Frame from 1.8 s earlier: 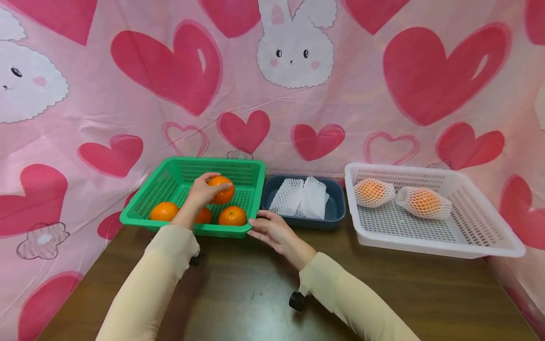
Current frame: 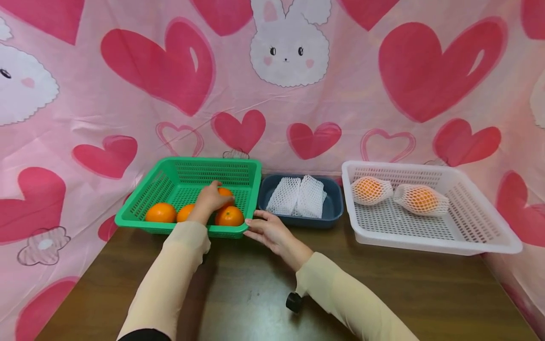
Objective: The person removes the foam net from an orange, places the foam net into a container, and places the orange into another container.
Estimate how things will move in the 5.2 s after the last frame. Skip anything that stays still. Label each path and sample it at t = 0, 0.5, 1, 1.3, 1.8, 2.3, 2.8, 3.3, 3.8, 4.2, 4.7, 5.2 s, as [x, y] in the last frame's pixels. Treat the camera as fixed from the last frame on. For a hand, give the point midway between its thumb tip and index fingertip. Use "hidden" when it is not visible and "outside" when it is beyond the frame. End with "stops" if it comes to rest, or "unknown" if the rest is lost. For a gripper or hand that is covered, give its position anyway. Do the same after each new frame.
left hand: [225, 190] [217, 185] [223, 187] [232, 187] [253, 187] [285, 190] [320, 198] [343, 206] [354, 212] stops
right hand: [248, 217] [250, 217] [260, 212] [268, 209] [294, 193] [337, 179] [366, 178] [373, 183] [372, 189] [376, 192] [375, 200] [372, 201]

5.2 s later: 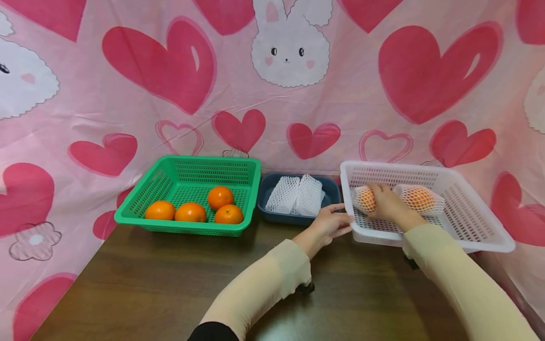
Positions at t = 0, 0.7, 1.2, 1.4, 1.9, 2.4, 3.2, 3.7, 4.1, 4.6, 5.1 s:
orange: [369, 199] [373, 198] [383, 196] [387, 199] [381, 198] [357, 206] [316, 237] [297, 249] [292, 254] [295, 253] [296, 254]
white foam net: [366, 199] [371, 199] [380, 199] [385, 203] [382, 203] [368, 213] [319, 239] [300, 250] [295, 255] [300, 254] [301, 254]
left hand: [353, 212] [352, 215] [344, 216] [339, 216] [320, 219] [305, 227] [288, 242] [286, 251] [286, 249] [289, 243] [291, 241]
right hand: [369, 200] [375, 199] [384, 198] [387, 199] [380, 198] [355, 207] [313, 238] [295, 249] [290, 255] [292, 243] [297, 239]

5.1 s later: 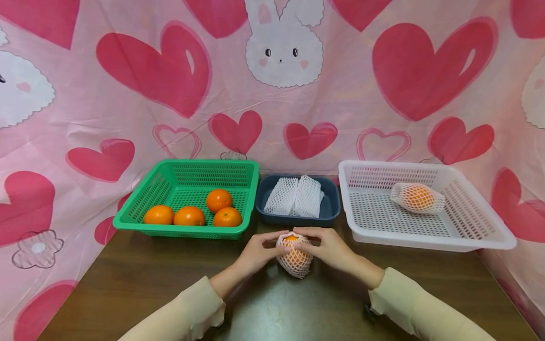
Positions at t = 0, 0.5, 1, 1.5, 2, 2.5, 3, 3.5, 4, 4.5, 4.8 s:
right hand: [295, 240] [295, 241] [298, 240] [297, 240] [296, 245] [296, 243] [299, 250] [298, 247] [299, 251] [300, 244] [294, 246]

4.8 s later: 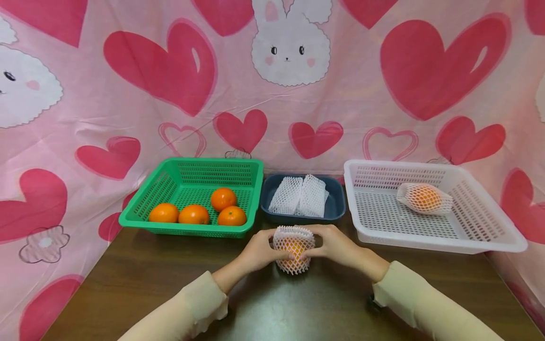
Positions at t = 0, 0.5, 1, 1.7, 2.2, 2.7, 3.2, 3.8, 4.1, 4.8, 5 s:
white foam net: [293, 249] [290, 251] [288, 246] [290, 236] [295, 199] [285, 186] [283, 192] stops
right hand: [298, 245] [295, 248] [291, 245] [295, 235] [299, 202] [291, 186] [293, 181] [280, 201] [281, 206] [280, 200] [280, 197]

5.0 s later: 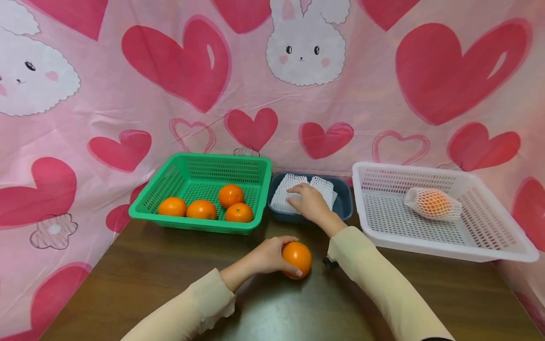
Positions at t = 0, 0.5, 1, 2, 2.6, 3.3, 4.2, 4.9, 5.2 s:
orange: [295, 260] [289, 241] [271, 226] [220, 190] [194, 183] [194, 189] [199, 193] stops
left hand: [301, 258] [293, 237] [274, 222] [219, 184] [191, 178] [193, 185] [198, 188] [197, 182] [207, 179]
right hand: [287, 196] [286, 192] [279, 194] [261, 211] [260, 212] [259, 212] [259, 212] [262, 211] [266, 210]

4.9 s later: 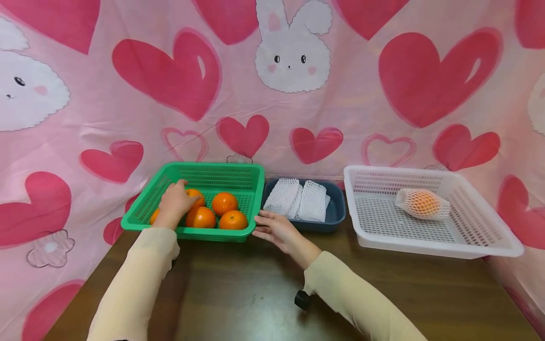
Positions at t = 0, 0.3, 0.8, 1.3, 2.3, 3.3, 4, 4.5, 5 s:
left hand: [190, 190] [200, 187] [227, 195] [258, 201] [306, 214] [345, 216] [357, 222] stops
right hand: [256, 217] [260, 216] [266, 221] [295, 212] [384, 200] [426, 196] [424, 203] [428, 204] [427, 212]

